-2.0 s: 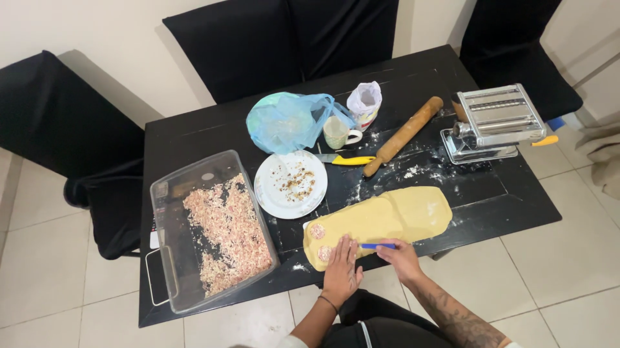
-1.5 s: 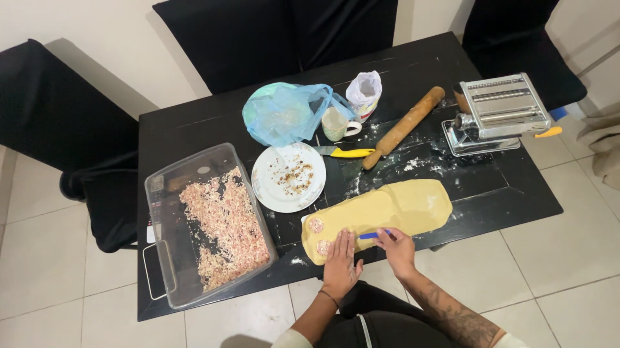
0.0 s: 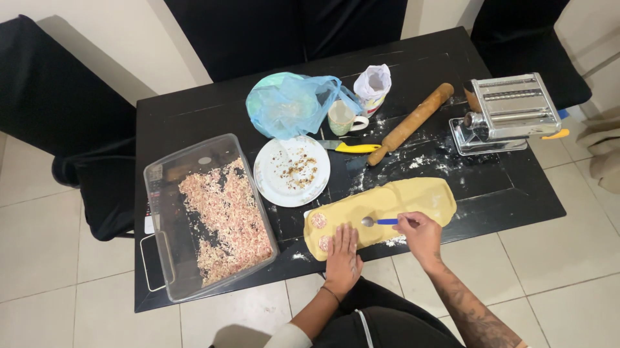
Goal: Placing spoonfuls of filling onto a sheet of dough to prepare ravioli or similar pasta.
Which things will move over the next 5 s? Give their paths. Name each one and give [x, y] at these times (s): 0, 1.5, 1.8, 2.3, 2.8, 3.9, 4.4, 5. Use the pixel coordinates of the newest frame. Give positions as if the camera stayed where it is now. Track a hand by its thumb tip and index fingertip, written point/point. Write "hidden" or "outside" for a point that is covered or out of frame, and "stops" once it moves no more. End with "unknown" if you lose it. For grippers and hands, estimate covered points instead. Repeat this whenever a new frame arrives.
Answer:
small blue-handled spoon: [382, 221] hidden [259, 263] stops
left hand: [359, 259]/[353, 229] [208, 257]/[209, 253] [221, 250]/[222, 244] [262, 218]/[258, 211] [272, 221]/[269, 213] [291, 233]/[288, 226] [291, 233]/[289, 224] [327, 243]/[327, 240]
right hand: [400, 217]/[399, 217] [250, 266]/[245, 264] [267, 239]/[265, 235] [303, 189]/[297, 185] [301, 188]/[301, 184] [301, 171]/[304, 168] [312, 184]/[311, 181] [340, 240]/[335, 239]

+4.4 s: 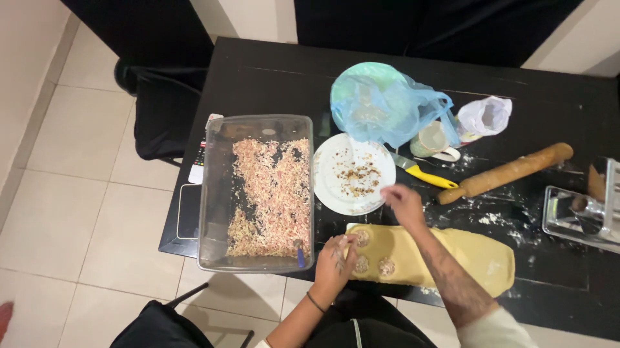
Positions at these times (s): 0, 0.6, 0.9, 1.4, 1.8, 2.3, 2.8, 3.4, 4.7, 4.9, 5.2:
left hand: [355, 249]/[356, 239] [388, 273]/[389, 268] [390, 274]/[390, 270] [391, 275]/[393, 268] [391, 279]/[394, 270] [388, 283]/[391, 269] [386, 281]/[397, 262] [387, 279]/[389, 267] [392, 278]/[397, 259] [391, 278]/[396, 260] [389, 281]/[390, 267]
right hand: [383, 196]/[383, 192] [396, 268]/[390, 264] [407, 270]/[405, 264] [399, 273]/[404, 269] [401, 278]/[400, 268] [397, 281]/[401, 265] [394, 286]/[397, 274] [398, 282]/[403, 271] [398, 280]/[402, 264] [401, 279]/[404, 263] [397, 283]/[397, 267]

